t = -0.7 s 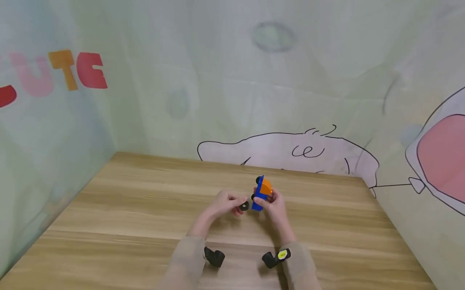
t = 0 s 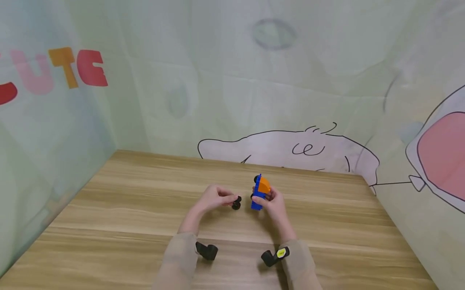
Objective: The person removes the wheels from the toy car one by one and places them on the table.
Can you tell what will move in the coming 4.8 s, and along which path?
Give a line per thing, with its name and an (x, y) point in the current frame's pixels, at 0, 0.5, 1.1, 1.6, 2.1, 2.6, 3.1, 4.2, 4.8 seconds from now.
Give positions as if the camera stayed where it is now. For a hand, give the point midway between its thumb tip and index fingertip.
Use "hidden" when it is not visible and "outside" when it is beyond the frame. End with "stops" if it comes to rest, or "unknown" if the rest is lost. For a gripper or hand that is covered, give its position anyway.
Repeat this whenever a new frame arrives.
blue and orange toy car: (260, 191) (261, 191) (261, 191) (261, 191) (260, 192) (260, 190) (260, 187) (246, 187) (244, 188)
black toy wheel: (238, 199) (228, 201) stops
black toy wheel: (256, 179) (257, 179) (257, 179) (256, 179) (256, 180) (256, 178) hidden hidden (244, 174)
left hand: (228, 196) (220, 199) (219, 202) (219, 202) (218, 200) (218, 197) (232, 178) stops
right hand: (246, 190) (247, 190) (247, 189) (247, 190) (246, 189) (246, 189) (247, 185) (234, 187) (246, 178)

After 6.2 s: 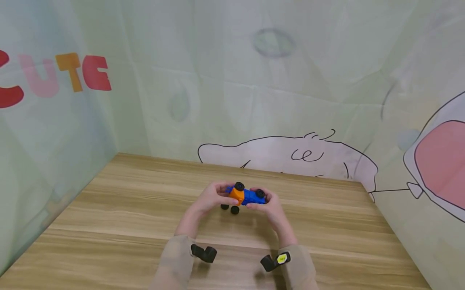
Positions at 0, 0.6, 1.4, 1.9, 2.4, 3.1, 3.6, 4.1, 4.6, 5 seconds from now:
blue and orange toy car: (246, 196) (248, 192) (252, 184) (254, 186) (254, 188) (259, 189) (254, 193) (252, 194) (249, 197) (248, 198)
black toy wheel: (239, 186) (239, 184) (243, 182) (246, 186) (246, 190) (250, 193) (247, 201) (246, 204) (245, 206) (245, 209)
black toy wheel: (260, 193) (261, 185) (260, 171) (262, 173) (260, 174) (262, 175) (252, 179) (248, 182) (244, 184) (242, 186)
left hand: (230, 192) (235, 193) (240, 186) (243, 189) (246, 191) (235, 187) (235, 198) (239, 206) (237, 209) (236, 213)
right hand: (239, 195) (247, 186) (247, 183) (248, 184) (247, 185) (249, 185) (244, 190) (242, 191) (241, 191) (239, 195)

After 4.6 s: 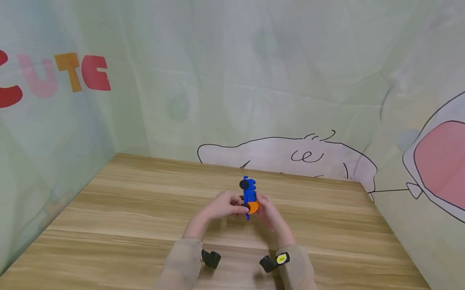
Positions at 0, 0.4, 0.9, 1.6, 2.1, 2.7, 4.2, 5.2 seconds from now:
black toy wheel: (246, 207) (245, 210) (245, 208) (247, 209) (249, 210) (249, 210) (250, 209) (229, 197)
left hand: (237, 210) (237, 214) (237, 214) (239, 214) (240, 215) (239, 214) (239, 212) (220, 197)

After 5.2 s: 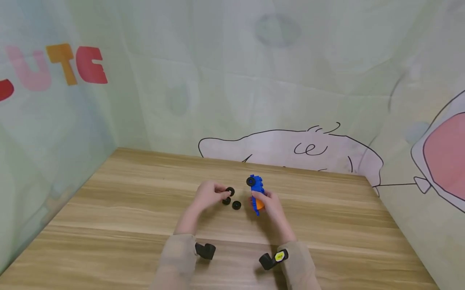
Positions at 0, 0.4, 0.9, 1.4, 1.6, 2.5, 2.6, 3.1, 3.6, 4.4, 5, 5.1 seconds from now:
blue and orange toy car: (258, 194) (257, 195) (258, 196) (257, 197) (257, 197) (251, 196) (251, 196) (248, 197) (247, 200) stops
black toy wheel: (230, 192) (213, 195) (216, 197) stops
black toy wheel: (251, 181) (250, 182) (250, 183) (250, 184) (249, 184) (243, 184) (242, 185) (239, 188) (236, 191) stops
left hand: (221, 192) (205, 193) (207, 195) (208, 195) (208, 191) (232, 186) (233, 186) (234, 190) (230, 195) stops
right hand: (243, 191) (243, 192) (244, 193) (243, 194) (243, 193) (237, 192) (236, 193) (234, 195) stops

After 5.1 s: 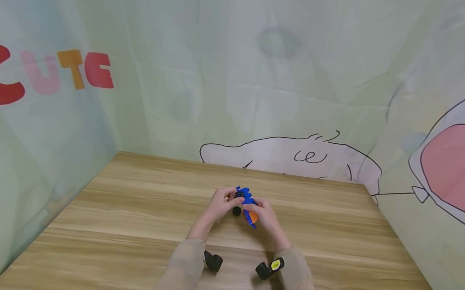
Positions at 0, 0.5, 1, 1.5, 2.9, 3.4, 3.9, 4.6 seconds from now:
blue and orange toy car: (248, 206) (249, 207) (249, 208) (248, 208) (251, 205) (260, 200) (262, 201) (262, 207)
black toy wheel: (239, 197) (239, 196) (239, 197) (238, 197) (231, 195) (217, 194) (210, 198) (211, 200)
left hand: (230, 199) (230, 199) (230, 199) (229, 199) (226, 193) (211, 191) (204, 195) (204, 198)
right hand: (234, 203) (235, 205) (234, 205) (234, 205) (239, 202) (248, 198) (256, 197) (255, 201)

